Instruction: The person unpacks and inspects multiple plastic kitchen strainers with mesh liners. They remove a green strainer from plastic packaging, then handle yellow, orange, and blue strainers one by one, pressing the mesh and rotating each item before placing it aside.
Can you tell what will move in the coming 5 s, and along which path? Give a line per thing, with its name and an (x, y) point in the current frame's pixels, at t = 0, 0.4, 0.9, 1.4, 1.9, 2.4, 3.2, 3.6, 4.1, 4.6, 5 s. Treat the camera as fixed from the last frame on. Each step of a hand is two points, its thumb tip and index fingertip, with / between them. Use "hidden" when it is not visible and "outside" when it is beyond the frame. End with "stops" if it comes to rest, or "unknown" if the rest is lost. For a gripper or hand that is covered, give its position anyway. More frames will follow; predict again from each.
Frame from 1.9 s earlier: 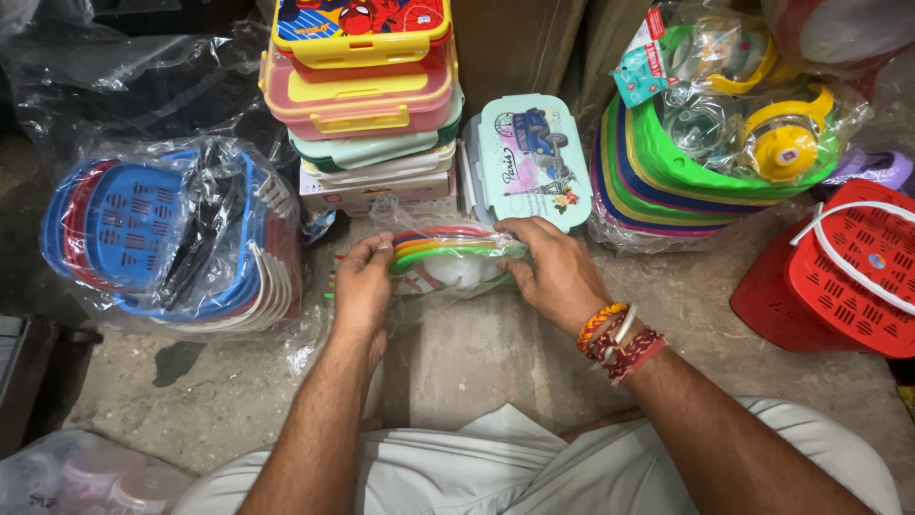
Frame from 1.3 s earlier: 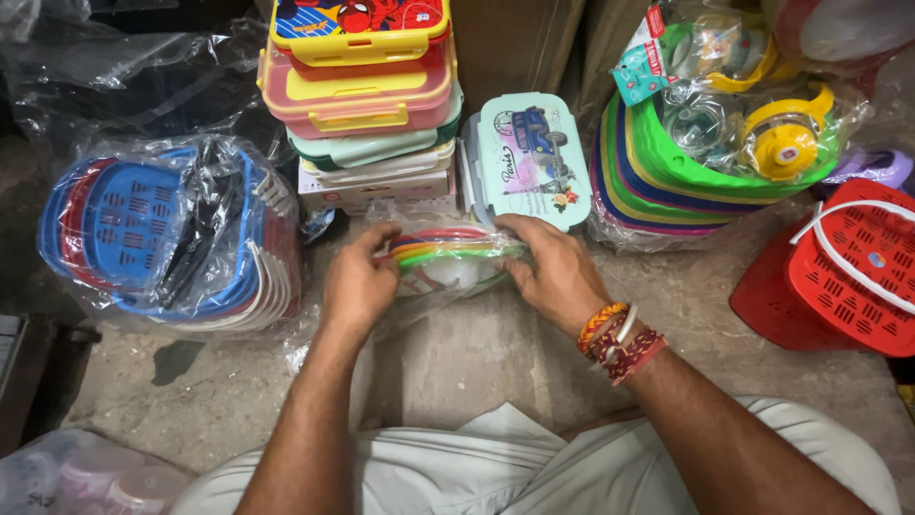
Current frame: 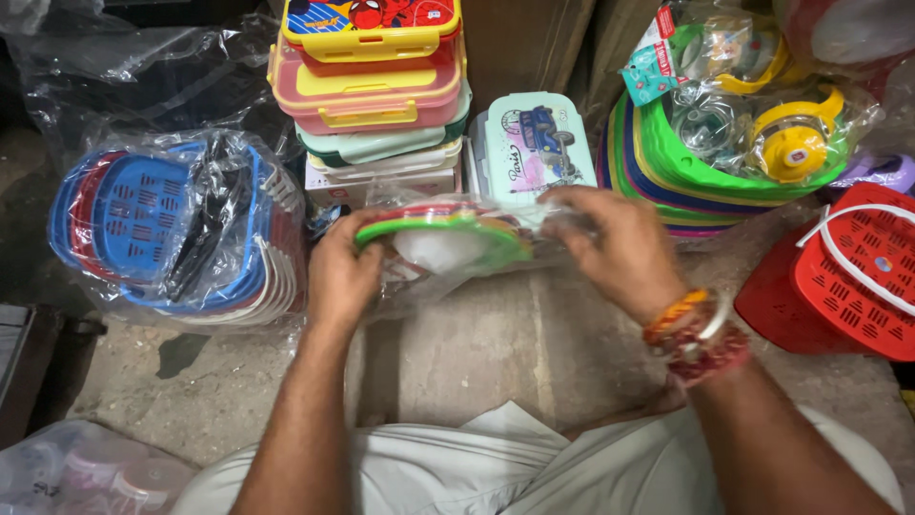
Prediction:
green mesh strainer: (440, 245) (418, 218) (422, 227) (432, 236) (452, 261) (456, 285) (443, 280) (441, 281) (438, 270) (450, 274) (485, 240)
stack of colourful strainers with label: (443, 226) (407, 201) (406, 220) (389, 233) (412, 257) (430, 274) (424, 278) (428, 281) (435, 262) (448, 277) (439, 286)
clear plastic packaging bag: (465, 246) (545, 223) (639, 231) (652, 260) (677, 315) stops
left hand: (374, 246)/(380, 212) (364, 218)/(364, 207) (368, 220)/(366, 217) (377, 225)/(378, 227) (410, 236)/(395, 229) (412, 242)/(394, 211) (362, 268)/(345, 269) (369, 274)/(371, 271) (368, 288)/(368, 283) (356, 286)/(353, 276) (336, 281)/(338, 272)
right hand: (553, 226)/(550, 196) (673, 216)/(675, 188) (763, 228)/(764, 186) unknown

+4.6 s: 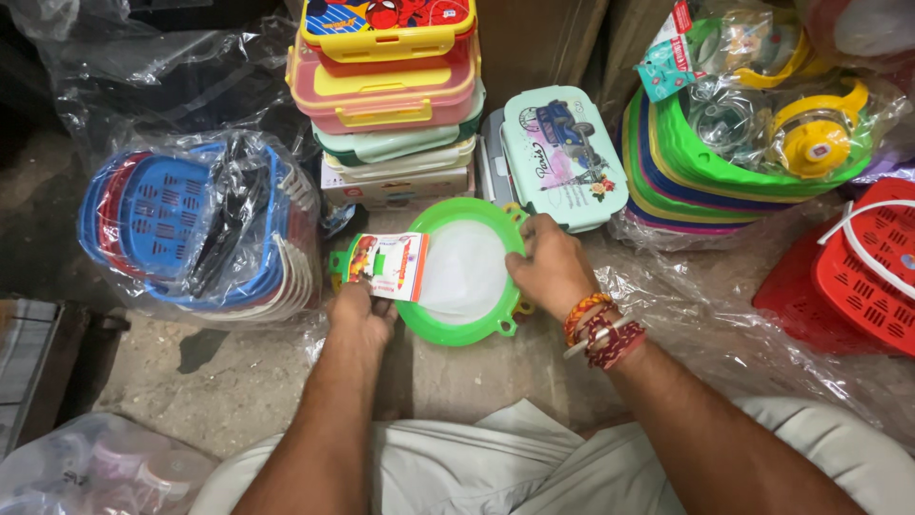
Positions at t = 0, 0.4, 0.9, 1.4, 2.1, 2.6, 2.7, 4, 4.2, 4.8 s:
green mesh strainer: (462, 270) (499, 237) (579, 179) (534, 171) (477, 174) (485, 178) (490, 181) (481, 200) (483, 165) (457, 169)
left hand: (368, 283)/(366, 272) (349, 277)/(351, 269) (347, 287)/(347, 280) (380, 247)/(379, 233) (433, 205)/(426, 260) (433, 200)/(429, 253) (430, 201)/(433, 244) (424, 198)/(421, 197) (428, 210)/(423, 183) (388, 184)/(358, 137)
right hand: (511, 255)/(527, 228) (555, 208)/(571, 180) (658, 138)/(671, 114) (622, 149)/(630, 122) (462, 271)/(475, 193) (496, 270)/(478, 204) (482, 292)/(457, 207) (565, 161)/(564, 146) (573, 168)/(569, 160) (552, 169)/(541, 154)

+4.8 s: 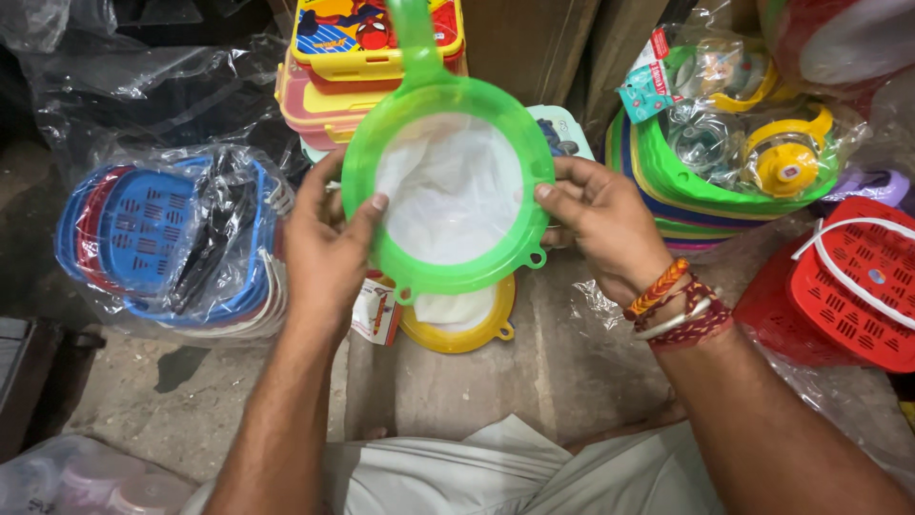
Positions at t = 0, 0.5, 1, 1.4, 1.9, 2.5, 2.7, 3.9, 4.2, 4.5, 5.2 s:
green mesh strainer: (449, 187) (443, 166) (448, 160) (455, 168) (480, 187) (463, 196) (491, 202) (437, 208) (420, 214) (413, 208) (423, 219)
left hand: (381, 201)/(351, 155) (402, 223)/(397, 208) (393, 207)/(400, 187) (406, 216)/(392, 183) (428, 234)/(408, 193) (407, 237)/(392, 193) (431, 238)/(420, 196) (375, 226)/(367, 186) (369, 215)/(348, 187) (348, 204)/(329, 181) (341, 198)/(335, 176)
right hand: (541, 189)/(530, 173) (528, 200)/(522, 193) (528, 202)/(523, 199) (500, 215)/(525, 146) (454, 145)/(473, 135) (441, 313)/(452, 231) (468, 301)/(461, 210) (540, 171)/(558, 153) (532, 199)/(545, 192) (524, 228)/(529, 196) (529, 220)/(532, 205)

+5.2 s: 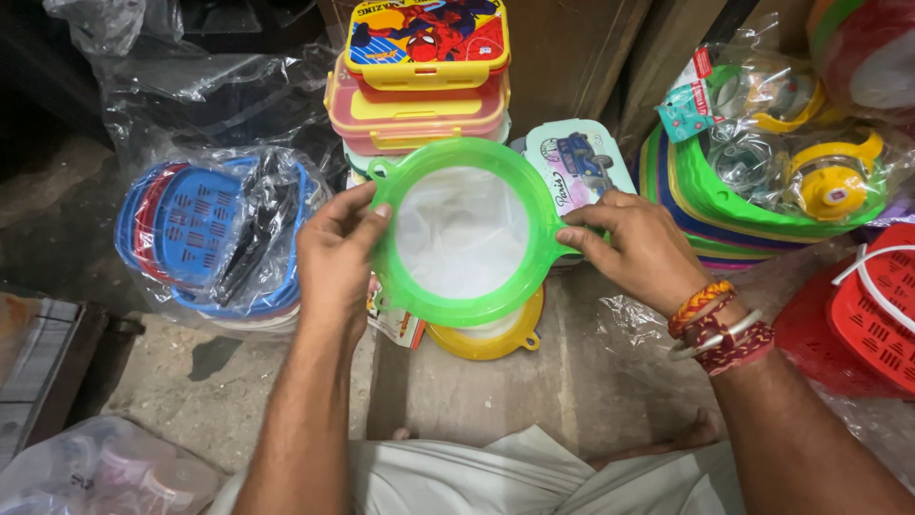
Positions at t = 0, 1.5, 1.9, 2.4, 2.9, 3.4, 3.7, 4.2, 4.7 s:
green mesh strainer: (463, 232) (474, 249) (474, 253) (476, 235) (483, 220) (467, 212) (467, 177) (463, 162) (478, 189)
left hand: (387, 209)/(381, 187) (369, 196)/(380, 192) (371, 199)/(380, 198) (333, 197)/(340, 197) (416, 229)/(418, 218) (408, 235)/(398, 226) (413, 219)/(414, 202) (439, 234)/(437, 214) (429, 233)/(414, 206)
right hand: (567, 237)/(571, 223) (583, 246)/(577, 235) (585, 247)/(579, 239) (591, 234)/(586, 222) (596, 230)/(594, 219) (573, 249)/(578, 231) (573, 245)/(569, 242) (558, 247)/(547, 244) (583, 212)/(576, 202)

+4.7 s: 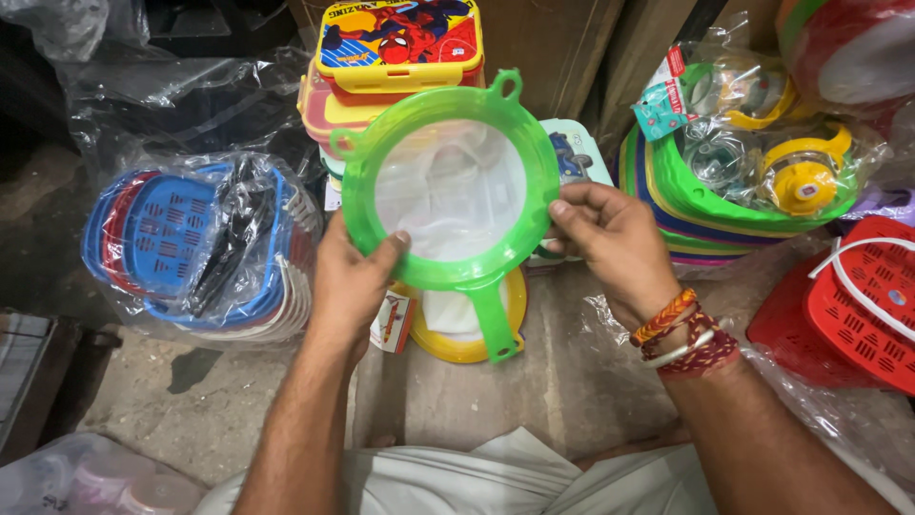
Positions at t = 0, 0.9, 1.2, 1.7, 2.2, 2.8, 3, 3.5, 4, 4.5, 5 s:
green mesh strainer: (450, 189) (483, 206) (433, 199) (473, 198) (511, 163) (484, 163) (460, 167) (478, 180) (453, 180) (469, 189) (465, 191)
left hand: (402, 235)/(387, 207) (413, 225)/(416, 214) (378, 215)/(381, 205) (408, 213)/(416, 197) (498, 335)/(491, 264) (442, 239)/(461, 231) (425, 235)/(437, 242) (458, 254)/(449, 225) (420, 236)/(413, 212) (444, 246)/(435, 213) (421, 233)/(427, 216)
right hand: (556, 209)/(550, 199) (443, 312)/(440, 245) (462, 344)/(454, 262) (496, 290)/(475, 251) (503, 266)/(489, 217) (475, 293)/(453, 234) (487, 301)/(457, 248) (503, 292)/(478, 256) (500, 290)/(475, 243) (493, 297)/(469, 260) (483, 306)/(455, 264)

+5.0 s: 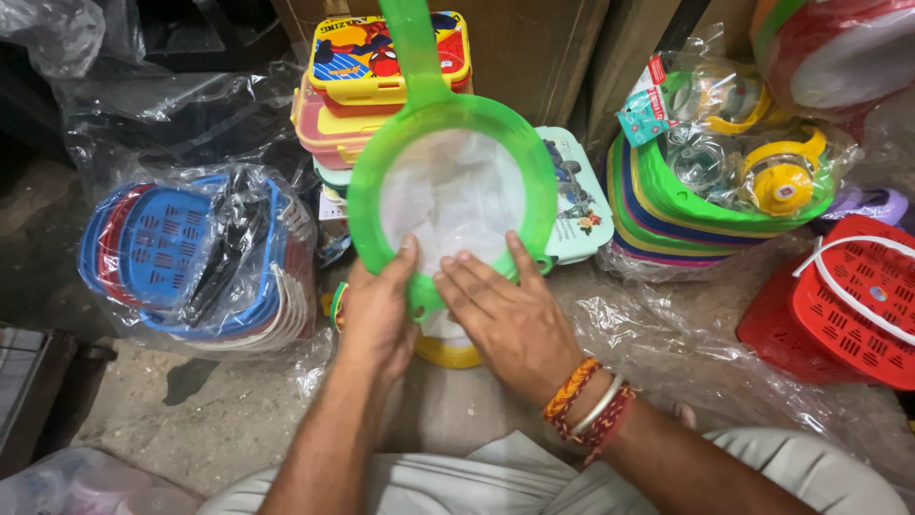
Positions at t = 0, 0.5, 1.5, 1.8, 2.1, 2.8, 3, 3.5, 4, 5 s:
green mesh strainer: (452, 199) (470, 190) (438, 198) (426, 191) (428, 192) (438, 187) (442, 181) (470, 204) (458, 205) (442, 192)
left hand: (409, 240)/(415, 223) (409, 240)/(397, 197) (411, 253)/(418, 242) (404, 252)/(409, 239) (428, 260)/(420, 230) (429, 269)/(421, 224) (429, 269)/(427, 221) (430, 261)/(434, 247) (437, 264)/(418, 221) (411, 247)/(425, 242)
right hand: (471, 311)/(442, 270) (488, 292)/(464, 251) (458, 305)/(466, 247) (497, 281)/(472, 238) (475, 296)/(449, 258) (495, 278)/(474, 235) (494, 277)/(474, 231) (448, 313)/(449, 262) (469, 314)/(463, 266) (464, 288)/(468, 249)

